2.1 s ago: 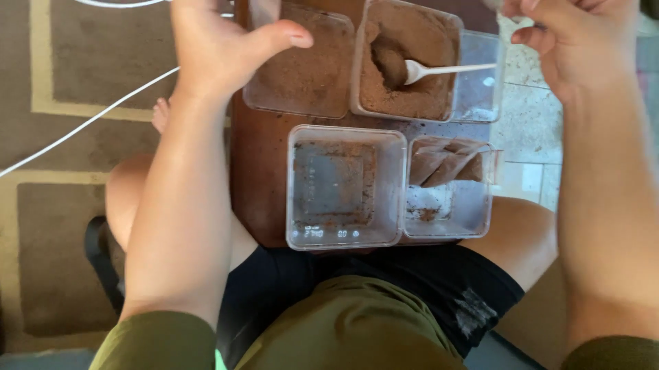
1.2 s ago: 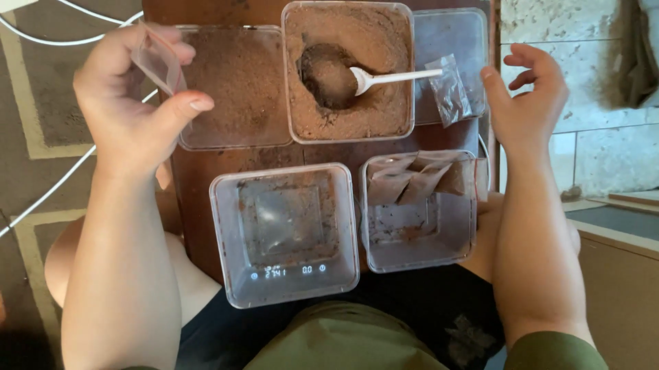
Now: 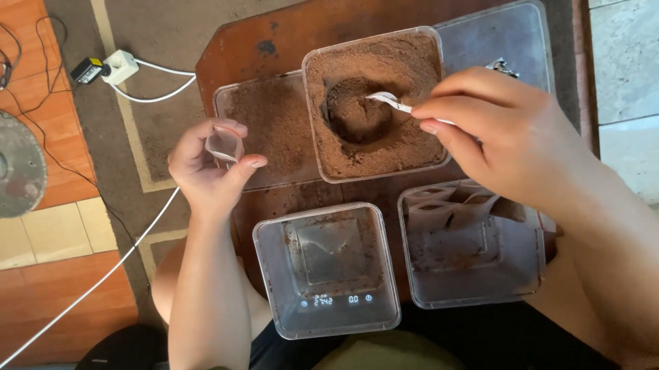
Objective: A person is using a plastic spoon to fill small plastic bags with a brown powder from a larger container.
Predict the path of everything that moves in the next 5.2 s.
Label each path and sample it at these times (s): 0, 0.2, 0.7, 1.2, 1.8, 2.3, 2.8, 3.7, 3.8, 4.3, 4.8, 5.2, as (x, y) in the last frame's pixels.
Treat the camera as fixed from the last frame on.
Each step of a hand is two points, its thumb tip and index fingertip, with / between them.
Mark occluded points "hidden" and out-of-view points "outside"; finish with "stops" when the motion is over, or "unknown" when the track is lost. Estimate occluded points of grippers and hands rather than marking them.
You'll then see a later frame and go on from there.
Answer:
white plastic spoon: (404, 107) (391, 117) (360, 110) (370, 121) (364, 119) (365, 122) (369, 104) (369, 103) (369, 111) (377, 106) (375, 108) (378, 133)
small clear zip bag with red seal: (223, 146) (231, 141) (209, 145) (224, 150) (217, 118) (226, 97) (234, 107) (228, 110) (227, 110) (232, 108) (235, 118) (237, 117)
left hand: (260, 160)/(234, 133) (266, 157)/(242, 129) (248, 159)/(219, 133) (262, 163)/(232, 138) (259, 126)/(223, 112) (270, 111)/(233, 94) (278, 126)/(245, 106) (259, 121)/(220, 135) (254, 117)/(217, 133) (263, 111)/(244, 112) (274, 122)/(247, 117) (278, 125)/(250, 121)
right hand: (430, 122)/(416, 113) (422, 139)/(407, 136) (397, 113)/(385, 124) (401, 123)/(382, 129) (399, 134)/(381, 136) (403, 134)/(388, 139) (406, 117)/(394, 125) (399, 117)/(389, 123) (401, 122)/(389, 128) (404, 127)/(395, 131) (402, 124)/(393, 129) (398, 133)/(398, 137)

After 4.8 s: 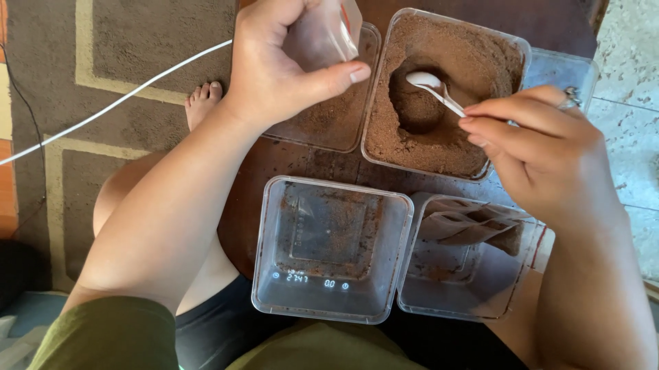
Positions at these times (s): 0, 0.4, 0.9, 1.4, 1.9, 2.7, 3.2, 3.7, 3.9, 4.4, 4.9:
white plastic spoon: (446, 99) (441, 125) (467, 103) (469, 104) (440, 109) (457, 103) (483, 111) (530, 81) (494, 97) (536, 84) (509, 95)
small clear zip bag with red seal: (323, 36) (329, 37) (332, 39) (333, 40) (339, 46) (336, 43) (359, 68) (370, 76) (375, 87) (364, 66) (364, 63)
left hand: (371, 63)/(334, 43) (379, 69)/(339, 49) (379, 74)/(343, 51) (381, 76)/(348, 50) (382, 82)/(347, 45) (378, 80)/(347, 39) (389, 98)/(381, 36) (396, 107)/(381, 43) (398, 116)/(390, 51) (395, 103)/(382, 34) (393, 92)/(376, 33)
right hand: (478, 126)/(467, 127) (475, 134)/(472, 138) (502, 117)/(495, 118) (502, 117)/(493, 117) (464, 132)/(463, 117) (490, 116)/(485, 112) (526, 109)/(513, 108) (649, 89)/(615, 94) (596, 107)/(566, 116) (646, 121)/(606, 114) (596, 85)/(582, 93)

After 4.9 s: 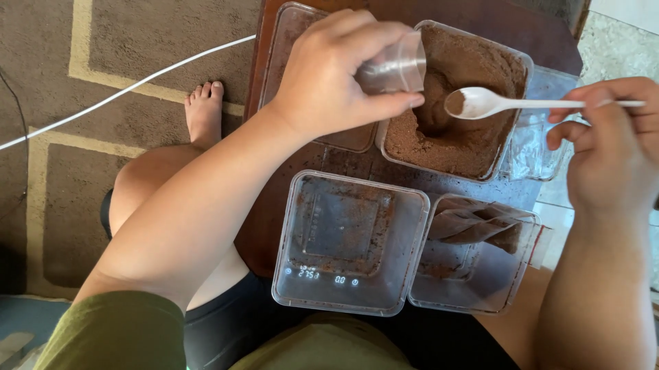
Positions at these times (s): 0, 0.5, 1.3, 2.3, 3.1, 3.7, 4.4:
white plastic spoon: (515, 104) (496, 104) (488, 109) (538, 95) (526, 88) (552, 84) (465, 102)
small clear zip bag with red seal: (393, 67) (402, 90) (392, 58) (392, 64) (398, 82) (382, 49) (374, 44)
left hand: (418, 95)/(408, 40) (420, 120)/(417, 55) (422, 90)/(405, 29) (421, 100)/(406, 36) (416, 115)/(407, 49) (418, 80)/(398, 59) (407, 64)/(375, 51)
right hand: (592, 98)/(580, 104) (550, 130)/(554, 131) (538, 108)/(521, 106) (632, 121)/(601, 116) (636, 99)/(608, 100) (620, 161)/(586, 117) (497, 119)/(481, 117)

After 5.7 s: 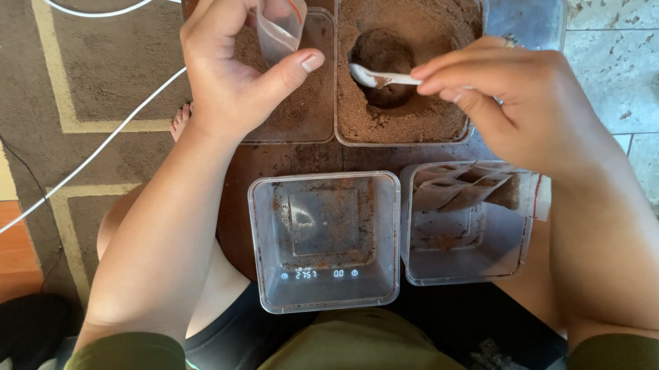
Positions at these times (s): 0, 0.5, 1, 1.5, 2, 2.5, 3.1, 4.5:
white plastic spoon: (393, 78) (403, 75) (434, 75) (440, 71) (418, 78) (439, 61) (413, 50) (390, 65)
right hand: (452, 81)/(425, 88) (458, 75)/(434, 68) (484, 59)/(461, 65) (492, 49)/(470, 58) (468, 62)/(452, 62) (483, 44)/(472, 42) (465, 47)/(450, 42) (437, 88)/(417, 88)

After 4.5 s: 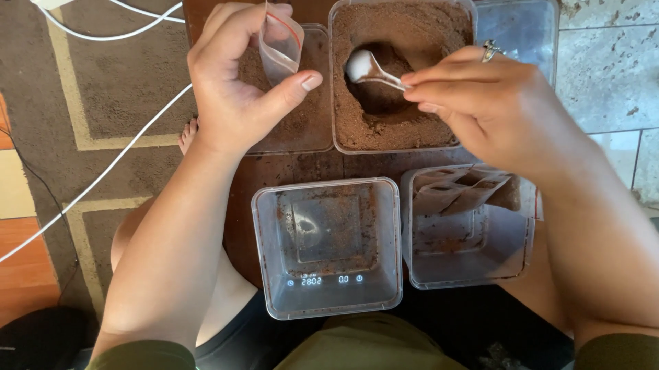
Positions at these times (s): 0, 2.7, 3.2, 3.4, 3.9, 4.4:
white plastic spoon: (383, 76) (408, 81) (414, 104) (434, 84) (439, 86) (427, 81)
right hand: (429, 95)/(410, 97) (421, 101)/(429, 101) (430, 110)/(434, 112) (452, 86)/(454, 87) (460, 66)/(464, 74) (461, 51)/(455, 66)

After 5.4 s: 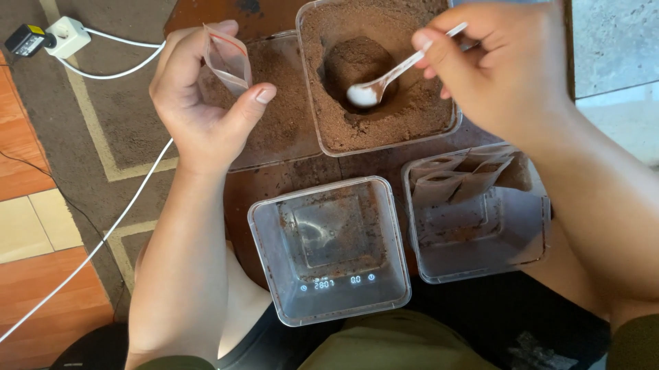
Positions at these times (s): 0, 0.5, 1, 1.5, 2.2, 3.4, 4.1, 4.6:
white plastic spoon: (399, 69) (388, 86) (375, 66) (375, 64) (371, 54) (380, 59) (379, 65) (374, 61)
left hand: (268, 90)/(233, 49) (266, 90)/(233, 51) (268, 92)/(235, 55) (266, 89)/(232, 50) (262, 90)/(227, 51) (262, 89)/(234, 61) stops
right hand: (426, 30)/(422, 47) (410, 79)/(404, 62) (402, 69)/(399, 53) (397, 65)/(405, 56) (397, 56)/(404, 53) (414, 57)/(427, 75) (409, 67)/(423, 93) (406, 67)/(410, 73)

